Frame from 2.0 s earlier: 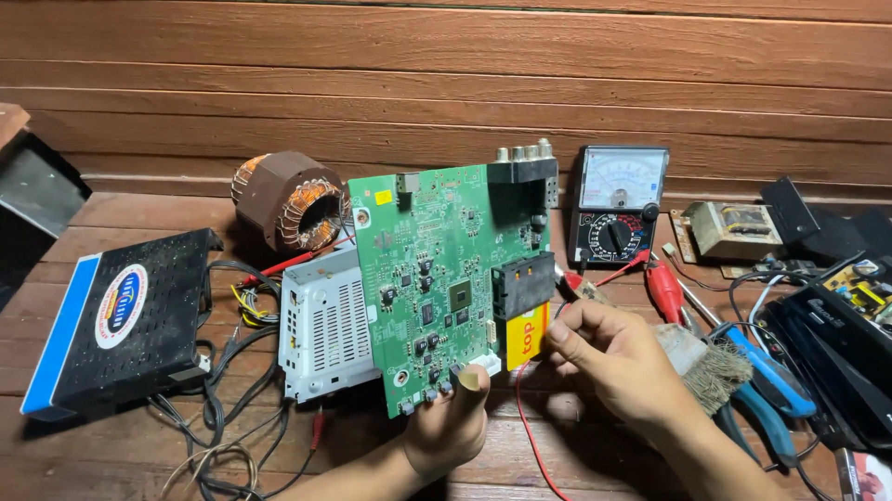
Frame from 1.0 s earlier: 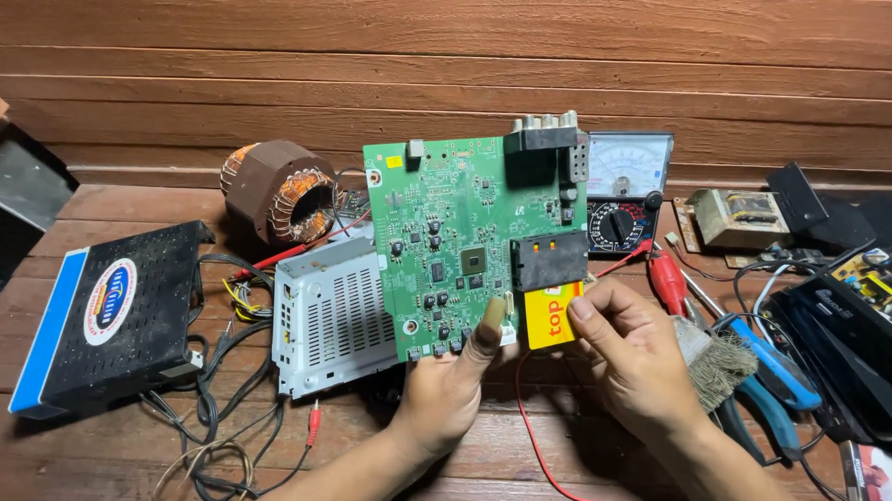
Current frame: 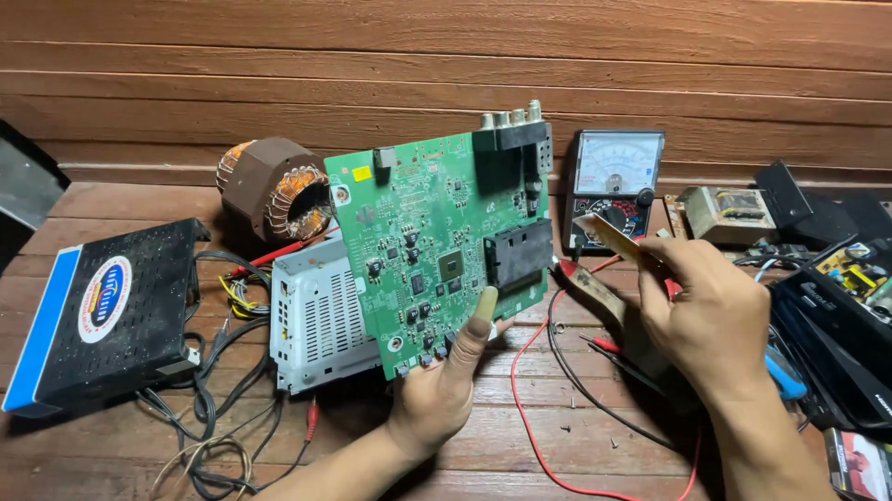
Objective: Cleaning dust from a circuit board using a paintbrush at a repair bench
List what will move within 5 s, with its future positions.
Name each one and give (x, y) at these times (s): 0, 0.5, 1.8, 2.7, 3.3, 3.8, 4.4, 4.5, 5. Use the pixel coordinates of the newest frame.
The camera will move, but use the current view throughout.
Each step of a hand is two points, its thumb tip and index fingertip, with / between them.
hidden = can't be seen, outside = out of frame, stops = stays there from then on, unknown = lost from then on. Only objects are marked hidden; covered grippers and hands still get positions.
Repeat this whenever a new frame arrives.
green circuit board: (443, 248) (473, 266) (471, 253) (473, 254) (471, 251) (471, 251) (501, 261) (507, 263) (514, 269)
yellow smart card with pale back: (608, 235) (709, 226) hidden (654, 253) stops
wooden paintbrush with red tip: (613, 303) (613, 303) (768, 243) (664, 342) (693, 294) (687, 296) (664, 323) (655, 342) (661, 336)
left hand: (478, 324)/(491, 290) (499, 341)/(510, 307) (441, 305)/(431, 260) (478, 315)/(485, 277) (475, 320)/(479, 283) (474, 324)/(480, 289) (511, 352)/(518, 308) (515, 345)/(531, 318) (520, 348)/(536, 320)
right hand: (652, 265)/(649, 244) (739, 249)/(744, 223) (731, 260)/(764, 241) (662, 340)/(640, 318) (664, 290)/(665, 286) (676, 303)/(685, 292) (642, 333)/(665, 320) (621, 353)/(647, 339) (613, 343)/(665, 306)

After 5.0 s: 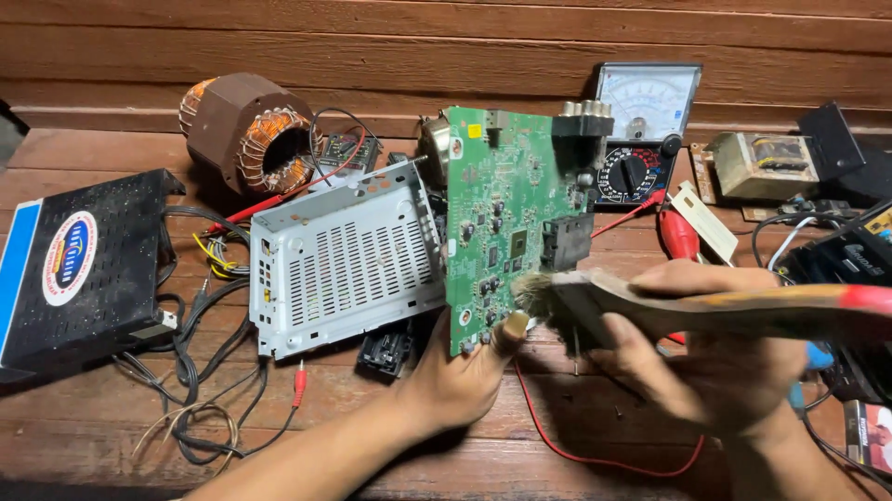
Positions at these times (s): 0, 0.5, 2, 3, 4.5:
green circuit board: (516, 227) (528, 239) (514, 229) (505, 220) (547, 259)
wooden paintbrush with red tip: (683, 306) (693, 280) (737, 264) (761, 242) (738, 311)
left hand: (519, 317)/(539, 284) (530, 333)/(540, 302) (484, 306)/(479, 259) (482, 318)/(480, 267) (537, 325)/(547, 301)
right hand: (625, 311)/(690, 272) (643, 273)/(701, 261) (690, 248)/(695, 241) (718, 227)/(731, 222) (666, 264)/(716, 263)

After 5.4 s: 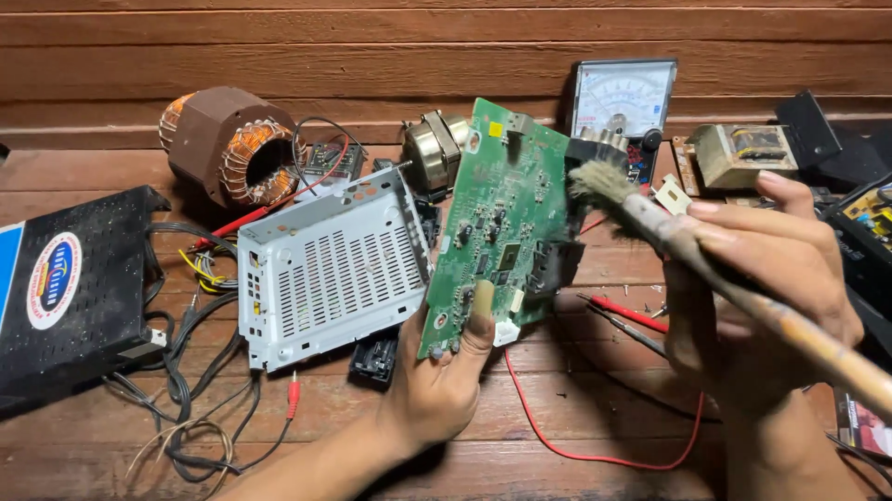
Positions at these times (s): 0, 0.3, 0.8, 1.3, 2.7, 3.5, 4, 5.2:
green circuit board: (505, 228) (496, 224) (486, 217) (501, 283) (518, 247) (495, 235) (515, 250) (518, 250)
wooden paintbrush with red tip: (718, 271) (723, 253) (768, 235) (662, 274) (675, 306) (701, 252) (745, 248) (712, 283)
left hand: (486, 316)/(494, 275) (471, 315)/(475, 279) (438, 288)/(431, 237) (423, 262)/(434, 254) (460, 284)/(477, 257) (451, 277)/(457, 233) (460, 284)/(474, 246) (465, 283)/(478, 250)
right hand: (664, 241)/(698, 239) (681, 252)/(712, 224) (782, 232)/(795, 203) (654, 293)/(625, 283) (645, 300)/(639, 276) (674, 255)/(662, 245) (707, 251)/(709, 235) (668, 283)/(705, 257)

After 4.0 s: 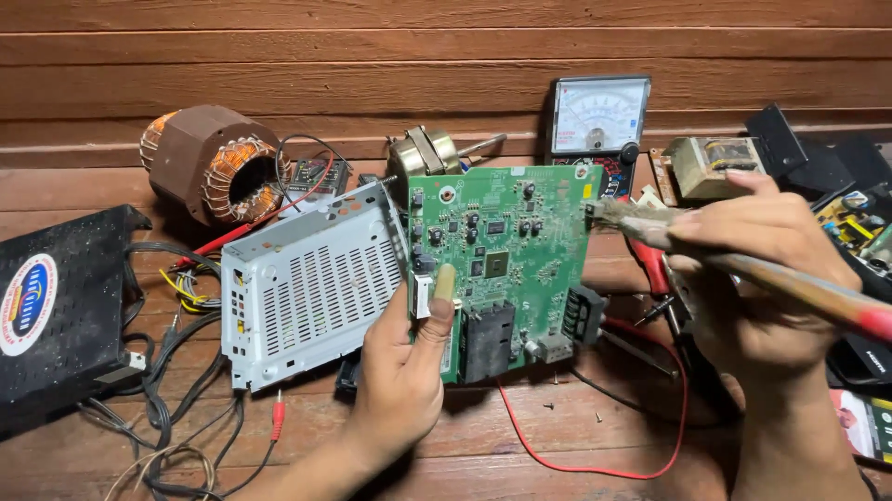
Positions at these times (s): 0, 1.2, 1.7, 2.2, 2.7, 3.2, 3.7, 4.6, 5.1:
green circuit board: (499, 264) (502, 264) (501, 263) (480, 251) (482, 245) (478, 245) (481, 245) (516, 270) (506, 269)
wooden paintbrush with red tip: (718, 259) (687, 293) (675, 308) (675, 282) (693, 275) (710, 258) (711, 256) (612, 334) (655, 294)
left hand: (445, 299)/(459, 260) (450, 298)/(463, 265) (452, 296)/(455, 249) (441, 307)/(440, 265) (432, 298)/(435, 256) (425, 294)/(430, 252) (427, 291)/(438, 250) (467, 309)/(478, 272) (459, 306)/(460, 256)
right hand: (682, 262)/(684, 247) (646, 295)/(680, 269) (627, 270)/(656, 264) (614, 258)/(616, 259) (633, 243)/(647, 248) (672, 238)/(693, 226) (675, 254)/(704, 238) (603, 349)/(588, 301) (649, 305)/(630, 273)

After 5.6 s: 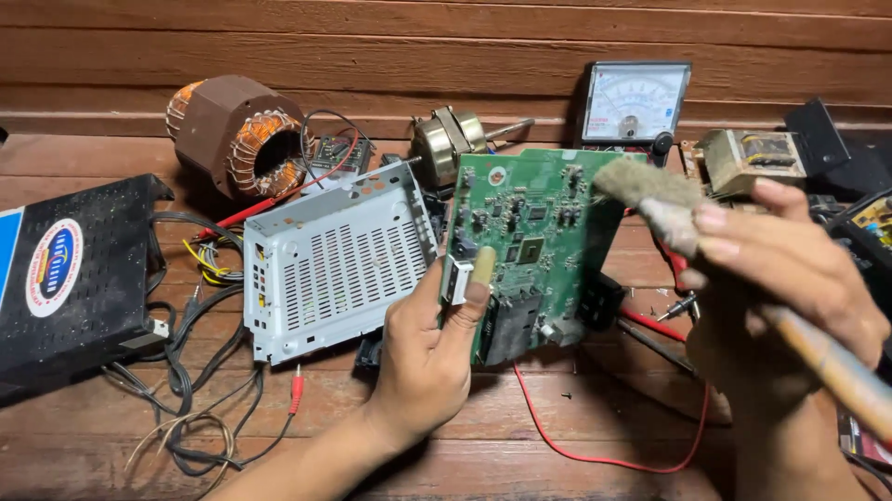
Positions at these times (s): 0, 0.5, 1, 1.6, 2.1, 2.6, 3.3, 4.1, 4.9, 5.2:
green circuit board: (534, 250) (528, 255) (528, 244) (529, 256) (520, 247) (538, 251) (540, 253) (527, 250) (522, 249) (548, 263)
wooden paintbrush with red tip: (732, 276) (640, 315) (687, 281) (657, 316) (692, 265) (647, 314) (664, 313) (642, 320) (794, 206) (667, 320)
left hand: (484, 291)/(493, 251) (483, 291)/(491, 250) (475, 282)/(481, 241) (484, 289)/(490, 250) (478, 279)/(488, 239) (485, 284)/(497, 251) (485, 286)/(495, 248) (481, 287)/(491, 249) (470, 272)/(480, 231) (494, 295)/(507, 268)
right hand: (700, 279)/(700, 260) (657, 344)/(626, 297) (660, 280)/(657, 257) (645, 331)/(629, 284) (669, 278)/(671, 257) (660, 330)/(640, 290) (662, 314)/(652, 285) (649, 337)/(623, 290) (806, 228)/(813, 210) (676, 336)/(673, 305)

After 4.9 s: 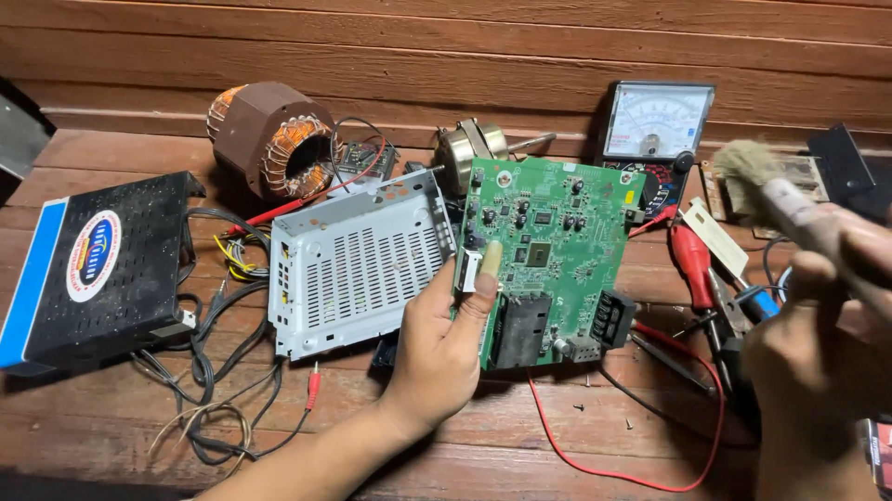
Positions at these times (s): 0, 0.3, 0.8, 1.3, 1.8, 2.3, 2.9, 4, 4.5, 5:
green circuit board: (544, 259) (568, 274) (528, 239) (498, 221) (493, 219) (493, 218) (498, 218) (519, 241) (552, 270) (552, 262)
wooden paintbrush with red tip: (815, 230) (687, 334) (801, 241) (687, 290) (651, 310) (671, 299) (671, 299) (656, 290) (811, 248) (801, 281)
left hand: (492, 279)/(502, 240) (514, 303)/(528, 277) (463, 275)/(474, 237) (437, 259)/(450, 237) (431, 253)/(447, 254) (437, 253)/(428, 220) (442, 254)/(451, 255) (463, 262)/(471, 227) (497, 287)/(507, 272) (500, 284)/(497, 244)
right hand: (827, 251)/(834, 234) (696, 351)/(693, 320) (836, 235)/(841, 216) (668, 283)/(681, 238) (628, 316)/(642, 260) outside/(716, 499) (720, 485)/(747, 492) (638, 318)/(647, 256) (803, 229)/(834, 210) (791, 295)/(842, 272)

